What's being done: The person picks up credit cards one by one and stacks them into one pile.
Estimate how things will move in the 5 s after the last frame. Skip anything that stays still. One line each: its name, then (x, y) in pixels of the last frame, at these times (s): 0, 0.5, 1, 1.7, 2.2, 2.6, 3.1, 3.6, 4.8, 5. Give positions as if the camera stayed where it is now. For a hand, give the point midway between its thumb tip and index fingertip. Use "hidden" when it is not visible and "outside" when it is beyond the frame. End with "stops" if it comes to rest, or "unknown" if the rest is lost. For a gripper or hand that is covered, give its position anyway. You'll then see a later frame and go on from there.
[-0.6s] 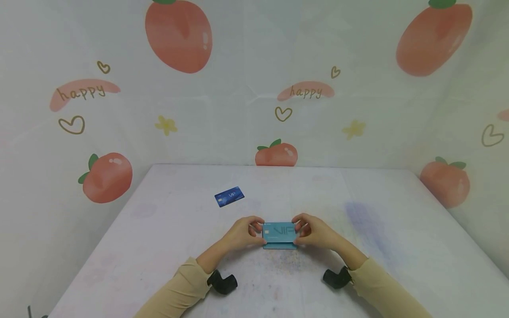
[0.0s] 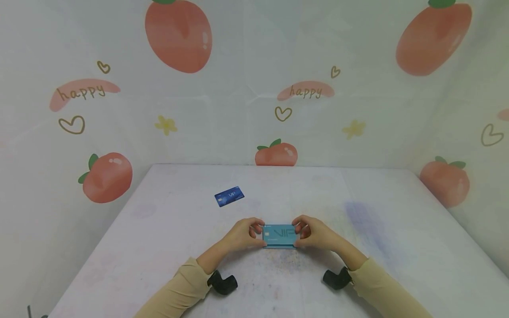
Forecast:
left hand: (263, 236) (263, 238) (263, 238) (263, 240) (263, 240) (263, 240) (261, 236) (254, 229) (222, 209) (218, 207)
right hand: (291, 237) (292, 239) (292, 240) (292, 241) (291, 241) (291, 241) (291, 240) (291, 231) (258, 201) (252, 199)

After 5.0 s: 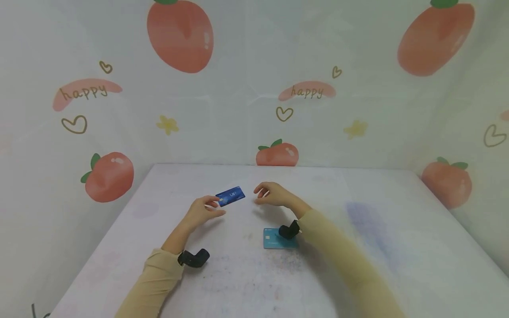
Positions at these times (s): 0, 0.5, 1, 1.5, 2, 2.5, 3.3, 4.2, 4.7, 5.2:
dark blue VIP card: (231, 196) (231, 196) (229, 195) (229, 196) (229, 195) (233, 193) (240, 194) (246, 197) (252, 200) (257, 203)
left hand: (219, 206) (212, 204) (215, 201) (215, 202) (215, 200) (218, 197) (224, 196) (230, 200) (235, 203) (240, 207)
right hand: (253, 199) (242, 196) (238, 196) (238, 196) (239, 196) (242, 194) (250, 193) (257, 197) (264, 201) (268, 204)

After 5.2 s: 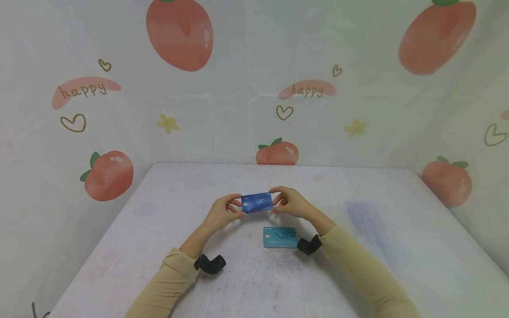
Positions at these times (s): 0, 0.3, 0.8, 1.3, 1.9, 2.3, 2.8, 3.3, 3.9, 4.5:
dark blue VIP card: (257, 202) (260, 205) (265, 208) (270, 214) (273, 218) (275, 220) (277, 223) (277, 227) (279, 229) (280, 232)
left hand: (240, 206) (243, 208) (249, 211) (253, 216) (257, 220) (259, 222) (261, 225) (262, 228) (263, 232) (264, 234)
right hand: (268, 203) (271, 204) (276, 209) (282, 215) (286, 219) (288, 222) (289, 225) (291, 229) (291, 232) (292, 235)

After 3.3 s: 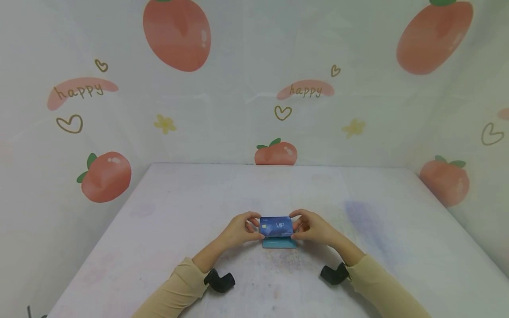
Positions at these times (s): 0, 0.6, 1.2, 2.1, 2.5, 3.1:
right hand: (290, 229) (290, 233) (291, 235) (291, 238) stops

